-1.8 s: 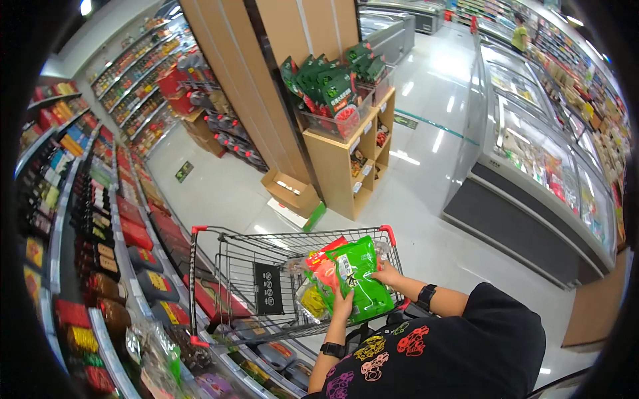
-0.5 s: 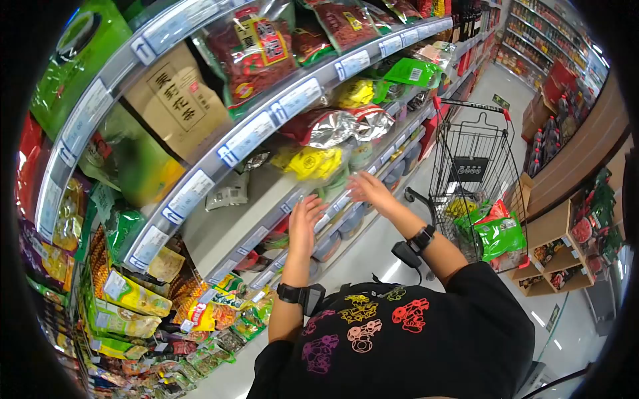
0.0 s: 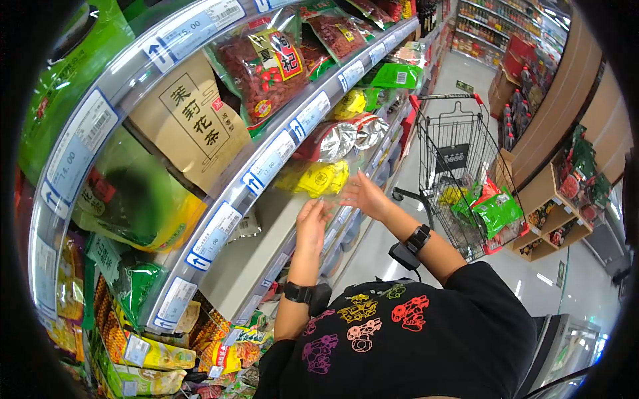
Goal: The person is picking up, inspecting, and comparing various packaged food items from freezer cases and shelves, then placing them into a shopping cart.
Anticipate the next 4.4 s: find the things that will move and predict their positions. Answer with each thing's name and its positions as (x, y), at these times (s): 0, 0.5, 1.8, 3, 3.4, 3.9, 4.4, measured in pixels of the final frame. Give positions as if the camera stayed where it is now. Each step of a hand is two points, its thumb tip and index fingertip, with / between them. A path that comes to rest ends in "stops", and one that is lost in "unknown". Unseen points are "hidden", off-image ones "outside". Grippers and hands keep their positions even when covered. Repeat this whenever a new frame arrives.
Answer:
clear bag of yellow sachets: (318, 177) (310, 200) (480, 182) (462, 197) (458, 199) (449, 193) (449, 193)
left hand: (319, 202)/(322, 203) (309, 227)/(311, 228) (484, 184)/(474, 185) (467, 185)/(467, 194) (464, 193)/(462, 202) (470, 179)/(467, 180) (407, 190)/(402, 189)
right hand: (359, 172)/(344, 180) (346, 185)/(328, 180) (508, 187)/(506, 179) (473, 189)/(481, 184) (470, 193)/(472, 193) (493, 196)/(491, 193) (444, 172)/(436, 171)

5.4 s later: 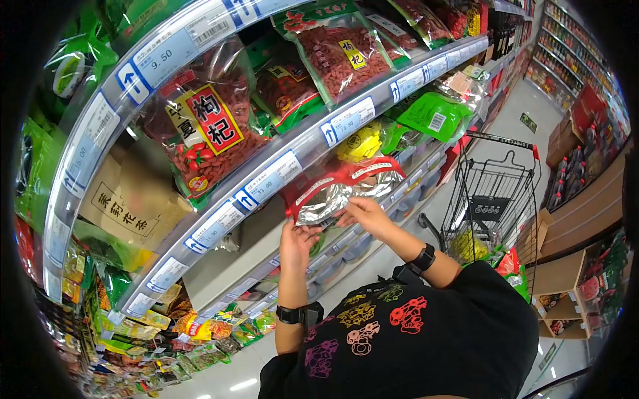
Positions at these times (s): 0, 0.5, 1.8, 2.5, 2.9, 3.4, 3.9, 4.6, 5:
red pouch with silver bottom: (318, 197) (310, 214) (351, 284) (514, 259) (513, 254) (504, 238) (489, 244) (492, 232) (492, 232)
left hand: (289, 219)/(302, 226) (272, 240)/(284, 242) (326, 349)/(329, 346) (514, 274)/(498, 276) (504, 229)/(501, 236) (488, 221)/(482, 222) (468, 237)/(465, 240) (496, 229)/(497, 229) (443, 253)/(442, 250)
right hand: (347, 205)/(340, 212) (357, 217)/(333, 224) (393, 308)/(368, 295) (532, 279)/(517, 266) (529, 265)/(521, 258) (513, 235)/(505, 236) (492, 249)/(488, 252) (508, 257)/(508, 255) (466, 263)/(463, 259)

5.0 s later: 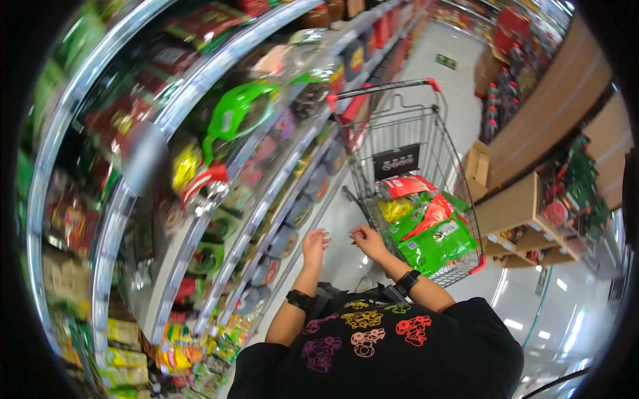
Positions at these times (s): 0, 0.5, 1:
left hand: (321, 234)/(322, 231) (164, 288)/(155, 282) (135, 286)/(125, 284)
right hand: (356, 236)/(353, 233) (210, 267)/(206, 261) (158, 294)/(151, 286)

